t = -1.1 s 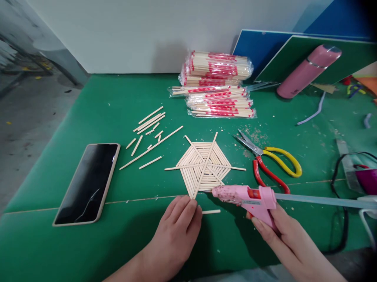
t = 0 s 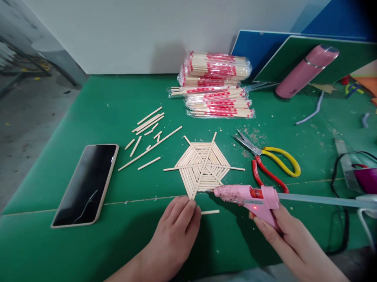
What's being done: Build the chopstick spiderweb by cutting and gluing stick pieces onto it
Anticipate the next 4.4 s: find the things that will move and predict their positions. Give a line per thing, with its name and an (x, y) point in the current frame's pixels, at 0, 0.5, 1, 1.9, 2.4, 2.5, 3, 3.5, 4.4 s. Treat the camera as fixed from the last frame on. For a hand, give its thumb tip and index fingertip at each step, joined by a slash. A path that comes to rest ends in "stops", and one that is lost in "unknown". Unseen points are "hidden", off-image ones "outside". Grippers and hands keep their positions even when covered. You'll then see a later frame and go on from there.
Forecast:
pink hot glue gun: (254, 198) (258, 199) (261, 200) (267, 201) (273, 202) (274, 202) (280, 203) stops
right hand: (258, 222)/(250, 208) (264, 224)/(260, 219) (267, 225)/(261, 219) (271, 227)/(268, 223) (277, 228)/(271, 215) (279, 230)/(272, 217) (283, 231)/(275, 219) (283, 232)/(274, 216) (283, 233)/(273, 215)

